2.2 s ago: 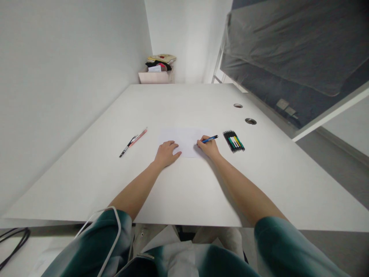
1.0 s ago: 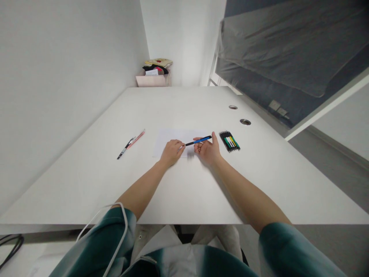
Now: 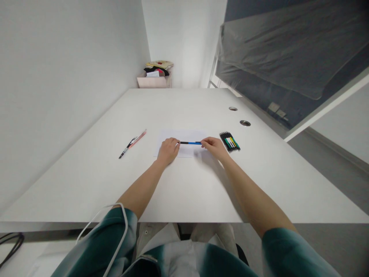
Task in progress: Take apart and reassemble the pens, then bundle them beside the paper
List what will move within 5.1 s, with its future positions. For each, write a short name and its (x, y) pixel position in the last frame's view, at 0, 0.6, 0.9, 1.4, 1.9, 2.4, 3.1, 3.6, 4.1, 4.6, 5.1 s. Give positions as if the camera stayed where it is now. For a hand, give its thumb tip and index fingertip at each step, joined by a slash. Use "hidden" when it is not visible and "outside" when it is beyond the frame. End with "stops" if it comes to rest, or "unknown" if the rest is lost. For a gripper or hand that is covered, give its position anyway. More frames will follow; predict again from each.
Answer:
blue marker with black ends: (193, 143) (218, 138) (222, 143) stops
pink pen barrel: (139, 138) (139, 138) (139, 138) (139, 138) (139, 138) (139, 138) (139, 138) (139, 138) (139, 138) (146, 141) (165, 141)
left hand: (178, 144)/(180, 143) (173, 149)/(174, 143) (172, 148)/(173, 145) (172, 148)/(172, 146) (171, 148)/(172, 146) (171, 148)/(172, 146) (170, 150)/(169, 147) (170, 150)/(169, 147) (147, 143)/(144, 139) (143, 144)/(145, 143) (169, 141)/(167, 142)
right hand: (200, 142)/(201, 145) (220, 144)/(221, 147) (225, 146)/(225, 149) (226, 147)/(226, 149) (227, 147)/(227, 147) (231, 144)/(230, 145) (203, 152)/(203, 148) (205, 149)/(204, 148) (208, 147)/(207, 148) (208, 147)/(207, 148) (205, 148)/(203, 147)

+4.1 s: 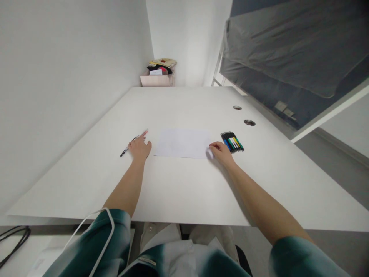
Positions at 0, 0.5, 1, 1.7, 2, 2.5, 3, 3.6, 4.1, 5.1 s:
pink pen barrel: (142, 135) (147, 141) (166, 140) (182, 147) (189, 146) stops
left hand: (148, 142)/(146, 138) (145, 143)/(146, 142) (170, 140)/(168, 142) (183, 146)/(179, 145) (179, 144)/(177, 144) (178, 145)/(175, 145) stops
right hand: (211, 147)/(209, 147) (211, 147)/(209, 148) (207, 148)/(205, 147) (195, 151)/(194, 151) (202, 146)/(201, 149) stops

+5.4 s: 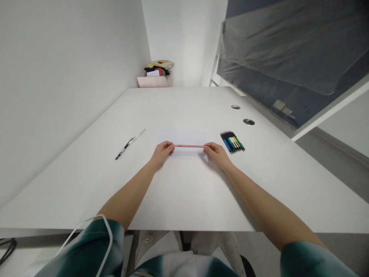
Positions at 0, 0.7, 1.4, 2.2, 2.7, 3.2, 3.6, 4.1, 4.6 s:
right hand: (203, 147)/(203, 149) (203, 146)/(202, 150) (203, 146)/(202, 151) (203, 145)/(203, 153) (203, 145)/(203, 153) (204, 145)/(203, 153) (202, 148)/(202, 150) (199, 152)/(197, 159) (197, 153)/(196, 156)

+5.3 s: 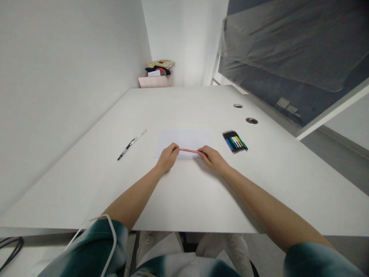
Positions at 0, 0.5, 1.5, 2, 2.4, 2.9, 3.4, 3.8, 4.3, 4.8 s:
pink pen barrel: (190, 151) (190, 152) (191, 151) (192, 152) (193, 151) (194, 151) (194, 151) (198, 150) (198, 147) (197, 151)
right hand: (199, 153)/(196, 154) (199, 154)/(196, 154) (200, 154)/(196, 153) (200, 155)/(196, 153) (201, 155)/(197, 153) (201, 155)/(197, 153) (201, 154)/(197, 153) (206, 153)/(202, 151) (206, 151)/(201, 147) (197, 155)/(195, 151)

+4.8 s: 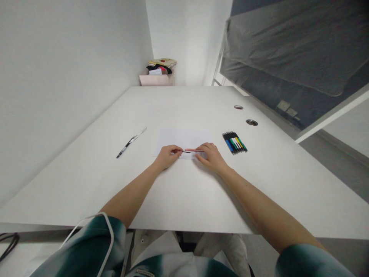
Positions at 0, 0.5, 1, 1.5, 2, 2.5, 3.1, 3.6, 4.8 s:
thin black pen refill: (183, 152) (194, 153) stops
small pink pen tip: hidden (179, 153) (185, 157) (188, 159) (179, 153) stops
left hand: (181, 153)/(183, 152) (182, 152)/(180, 153) (189, 156)/(187, 154) (191, 159)/(188, 156) (180, 154)/(182, 155) (180, 154)/(183, 152) (179, 155)/(174, 145) stops
right hand: (196, 155)/(194, 151) (201, 155)/(199, 155) (193, 158)/(190, 155) (193, 158)/(191, 160) (197, 157)/(195, 158) (197, 157)/(195, 158) (202, 154)/(204, 145) stops

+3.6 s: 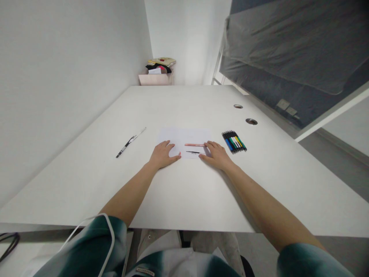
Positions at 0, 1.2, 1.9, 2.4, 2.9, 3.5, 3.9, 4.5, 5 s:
left hand: (179, 156)/(174, 145) (179, 156)/(174, 146) (182, 159)/(179, 145) (191, 165)/(191, 155) (186, 158)/(188, 154) (184, 157)/(185, 158) (184, 157)/(185, 157) (186, 157)/(189, 154) (180, 154)/(181, 153)
right hand: (201, 155)/(203, 144) (201, 155)/(203, 146) (201, 155)/(203, 147) (199, 155)/(195, 153) (199, 155)/(197, 156) (198, 156)/(196, 158) (197, 157)/(195, 158) (195, 158)/(191, 158) (199, 156)/(195, 156)

